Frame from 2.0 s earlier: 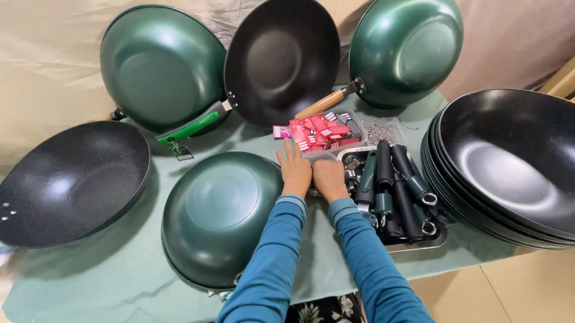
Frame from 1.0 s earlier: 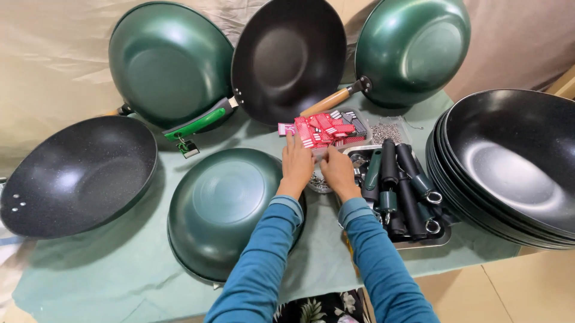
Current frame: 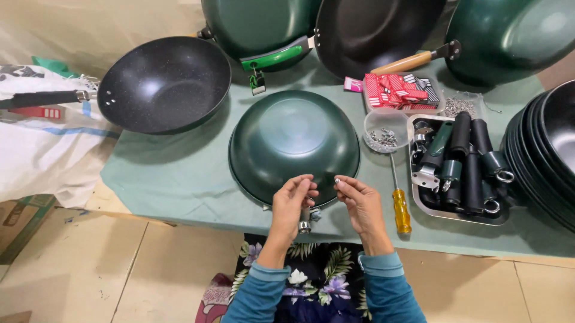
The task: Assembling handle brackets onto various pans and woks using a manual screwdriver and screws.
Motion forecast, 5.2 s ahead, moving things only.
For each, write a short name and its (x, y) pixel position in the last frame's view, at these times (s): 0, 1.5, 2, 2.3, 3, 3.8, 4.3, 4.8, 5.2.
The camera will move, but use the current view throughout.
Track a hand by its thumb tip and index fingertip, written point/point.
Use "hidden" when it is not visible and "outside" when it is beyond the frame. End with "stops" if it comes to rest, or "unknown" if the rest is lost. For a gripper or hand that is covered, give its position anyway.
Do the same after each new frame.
small silver screw: (337, 181) (348, 190) hidden hidden hidden hidden hidden hidden hidden
small silver nut: hidden hidden hidden hidden hidden (351, 194) (309, 187) stops
left hand: (306, 181)/(311, 176) (292, 183)/(298, 186) (296, 193)/(301, 193) (295, 194)/(300, 194) (295, 192)/(302, 198) (300, 192)/(307, 194) (299, 190)/(307, 192) (296, 187)/(309, 189) (296, 187)/(311, 186)
right hand: (338, 183)/(338, 176) (349, 193)/(345, 188) (315, 197)/(318, 187) (309, 197)/(313, 178) (314, 203)/(311, 193) (352, 200)/(353, 188) (318, 195)/(314, 183) (313, 195)/(316, 188) (313, 195)/(311, 187)

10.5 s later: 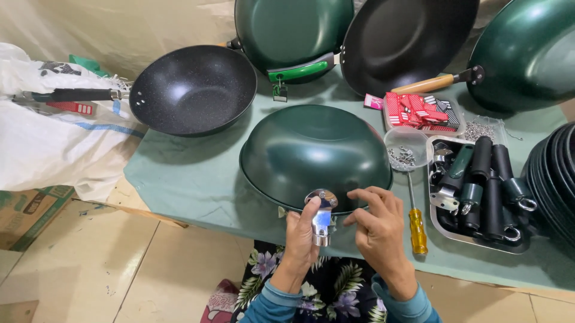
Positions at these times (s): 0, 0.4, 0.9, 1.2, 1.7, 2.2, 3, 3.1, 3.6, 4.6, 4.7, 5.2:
left hand: (318, 199)/(330, 206) (320, 199)/(331, 202) (320, 195)/(332, 198) (314, 204)/(312, 211) (308, 225)/(302, 211) (393, 159)/(405, 157) (400, 136)/(402, 135) (398, 136)/(404, 134) (405, 138)/(402, 135) (402, 147)/(397, 145) (389, 158)/(385, 155) (297, 196)/(299, 204)
right hand: (365, 221)/(352, 227) (342, 203)/(337, 203) (338, 198)/(339, 202) (331, 205)/(334, 207) (330, 208)/(333, 208) (413, 154)/(411, 151) (407, 139)/(406, 144) (406, 138)/(405, 144) (416, 136)/(414, 138) (409, 144)/(407, 140) (394, 150)/(392, 148) (349, 193)/(347, 189)

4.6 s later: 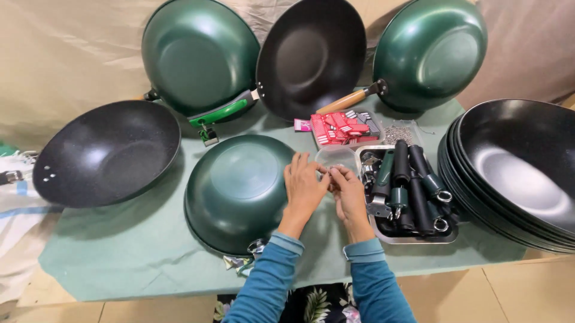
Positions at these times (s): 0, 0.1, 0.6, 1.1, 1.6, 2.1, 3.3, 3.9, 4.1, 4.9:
green wok with black interior and metal bracket: (243, 195) (243, 195) (243, 195) (243, 195) (245, 196) (245, 205) (246, 206) (245, 205) (240, 203) (239, 200)
left hand: (326, 176)/(322, 175) (316, 191)/(312, 189) (230, 254)/(236, 261) (228, 261)/(237, 264) (235, 259)/(236, 263) (246, 270)/(237, 258) (248, 268)/(239, 259) (245, 266)/(234, 253) (243, 258)/(230, 245) (243, 254)/(231, 241)
right hand: (333, 171)/(332, 168) (321, 180)/(319, 178) (285, 236)/(284, 232) (280, 259)/(276, 250) (286, 261)/(284, 252) (265, 251)/(264, 255) (275, 255)/(263, 257) (313, 249)/(315, 230) (319, 249)/(319, 237) (248, 259)/(241, 250)

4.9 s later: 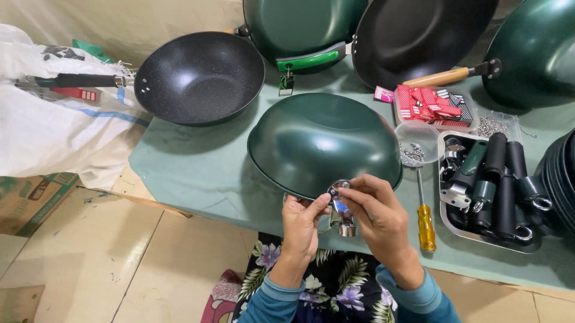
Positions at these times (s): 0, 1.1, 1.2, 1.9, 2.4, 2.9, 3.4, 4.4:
left hand: (328, 196)/(316, 182) (327, 192)/(315, 183) (328, 192)/(316, 182) (328, 193)/(317, 184) (328, 191)/(315, 185) (326, 190)/(314, 183) (326, 192)/(315, 184) (313, 200)/(302, 195)
right hand: (346, 199)/(343, 188) (337, 184)/(335, 193) (336, 184)/(336, 193) (331, 187)/(335, 187) (332, 201)/(344, 197) (354, 192)/(338, 196) (333, 190)/(331, 195) (322, 199)/(321, 198)

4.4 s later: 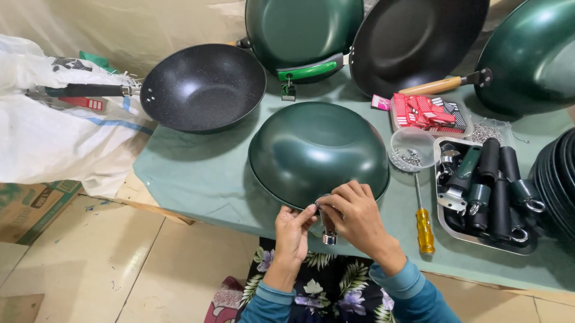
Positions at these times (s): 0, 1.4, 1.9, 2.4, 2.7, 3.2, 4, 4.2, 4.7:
green wok with black interior and metal bracket: (319, 155) (320, 159) (327, 166) (333, 145) (317, 153) (322, 184) stops
yellow-handled screwdriver: (423, 216) (423, 216) (423, 216) (423, 216) (423, 216) (423, 216) (423, 216) (423, 216) (440, 227)
small green patterned rag: hidden (321, 222) (344, 204) (359, 192) (408, 210) stops
left hand: (314, 205)/(303, 200) (258, 188)/(249, 161) (255, 193)/(259, 161) (239, 170)/(243, 145) (243, 171)/(246, 171) (256, 201)/(259, 205) (299, 260)/(308, 251) (373, 262)/(385, 259) (431, 242)/(430, 223)
right hand: (323, 203)/(322, 203) (360, 205)/(355, 194) (347, 200)/(352, 186) (373, 172)/(386, 163) (381, 172)/(386, 167) (392, 182)/(394, 181) (445, 216)/(440, 207) (436, 241)/(437, 230) (431, 249)/(437, 234)

